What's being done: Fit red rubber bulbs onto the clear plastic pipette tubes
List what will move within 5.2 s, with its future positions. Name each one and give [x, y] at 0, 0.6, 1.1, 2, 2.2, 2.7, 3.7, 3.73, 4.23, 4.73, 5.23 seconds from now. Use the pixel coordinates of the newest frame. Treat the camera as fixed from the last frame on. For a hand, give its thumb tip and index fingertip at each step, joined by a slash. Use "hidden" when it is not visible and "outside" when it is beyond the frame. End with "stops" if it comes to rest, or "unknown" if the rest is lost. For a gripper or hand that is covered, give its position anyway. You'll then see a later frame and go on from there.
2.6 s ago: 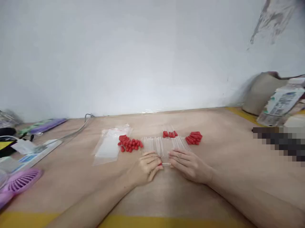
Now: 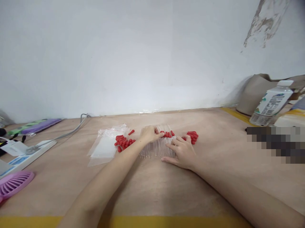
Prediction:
red rubber bulb: [162, 133] [157, 137] [157, 156] [160, 160] [159, 161] [153, 158] hidden hidden hidden hidden hidden
clear pipette tube: hidden [165, 133] [167, 157] [166, 160] [166, 161] [179, 143] hidden hidden hidden hidden hidden
red rubber bulb: [164, 134] [164, 134] [164, 134] [164, 134] [164, 134] [164, 134] [164, 134] [164, 134] [164, 134] [164, 134] [156, 156]
left hand: [164, 133]/[157, 135] [157, 138]/[155, 138] [157, 159]/[157, 152] [160, 162]/[163, 159] [159, 163]/[162, 160] [151, 158]/[153, 154] [130, 132]/[128, 133] [131, 133]/[129, 134] [145, 131]/[143, 132] unknown
right hand: [163, 158]/[167, 147] [176, 145]/[173, 135] [169, 157]/[167, 158] [167, 161]/[165, 162] [168, 161]/[166, 161] [180, 142]/[178, 141] [180, 142]/[181, 143] [180, 142]/[181, 143] [181, 141]/[182, 143] [181, 141]/[181, 143] [169, 156]/[165, 147]

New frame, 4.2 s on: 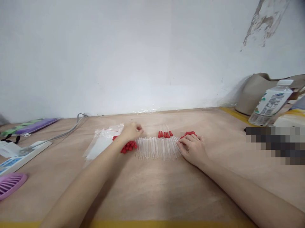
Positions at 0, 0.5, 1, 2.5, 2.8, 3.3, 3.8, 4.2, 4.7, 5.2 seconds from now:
red rubber bulb: [162, 134] [162, 134] [154, 157] [154, 166] [154, 165] hidden hidden hidden hidden hidden
clear pipette tube: hidden hidden [165, 155] [164, 165] [163, 164] [176, 144] hidden hidden hidden hidden
red rubber bulb: [160, 135] [160, 135] [160, 135] [160, 135] [160, 135] [160, 135] [160, 135] [160, 135] [154, 144] [147, 154]
clear pipette tube: hidden hidden hidden hidden hidden hidden hidden hidden [157, 127] [160, 151]
right hand: [180, 141]/[180, 144] [180, 142]/[179, 144] [167, 157]/[163, 148] [167, 166]/[165, 165] [167, 165]/[164, 163] [176, 142]/[173, 139] [174, 145]/[172, 145] [166, 152]/[169, 147] [166, 153]/[168, 146] [168, 153]/[166, 141]

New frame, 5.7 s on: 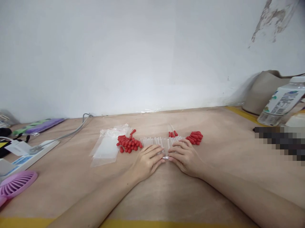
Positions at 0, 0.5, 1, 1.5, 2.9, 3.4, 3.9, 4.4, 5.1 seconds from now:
red rubber bulb: [155, 156] [158, 159] [161, 163] [146, 150] hidden hidden hidden hidden hidden
clear pipette tube: [167, 158] [167, 161] [170, 163] [173, 151] hidden hidden hidden hidden hidden
red rubber bulb: [170, 134] [170, 134] [170, 134] [170, 134] [170, 134] [161, 137] [153, 140] [158, 159] [163, 163]
clear pipette tube: hidden hidden hidden hidden hidden hidden [163, 133] [169, 159] [170, 162]
left hand: [163, 161]/[166, 154] [164, 163]/[166, 159] [162, 165]/[164, 161] [147, 150]/[149, 148] [162, 134]/[160, 134] [172, 135]/[167, 136] [155, 141]/[153, 141] [160, 163]/[162, 155] [164, 165]/[167, 162]
right hand: [171, 158]/[169, 157] [170, 162]/[168, 162] [172, 163]/[169, 162] [178, 154]/[174, 151] [162, 166]/[163, 140] [161, 161]/[168, 137] [172, 151]/[174, 134] [172, 159]/[169, 157] [170, 162]/[168, 162]

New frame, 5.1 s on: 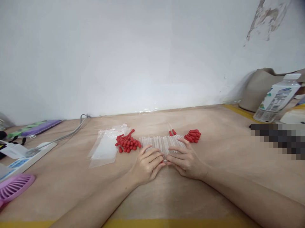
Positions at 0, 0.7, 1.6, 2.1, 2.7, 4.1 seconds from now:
red rubber bulb: [162, 162] [161, 163] [123, 130] [119, 137] hidden [120, 137]
clear pipette tube: [168, 161] [169, 163] [182, 142] hidden hidden hidden
pipette with red bulb: [171, 132] [171, 132] [171, 132] [171, 132] [171, 132] [163, 155]
left hand: [163, 163]/[165, 160] [162, 165]/[165, 163] [124, 133]/[124, 126] [127, 134]/[123, 133] [140, 131]/[139, 132] [157, 156]/[157, 154]
right hand: [169, 161]/[167, 160] [173, 162]/[171, 161] [181, 140]/[180, 141] [173, 149]/[175, 145] [177, 151]/[177, 145] [175, 158]/[171, 147]

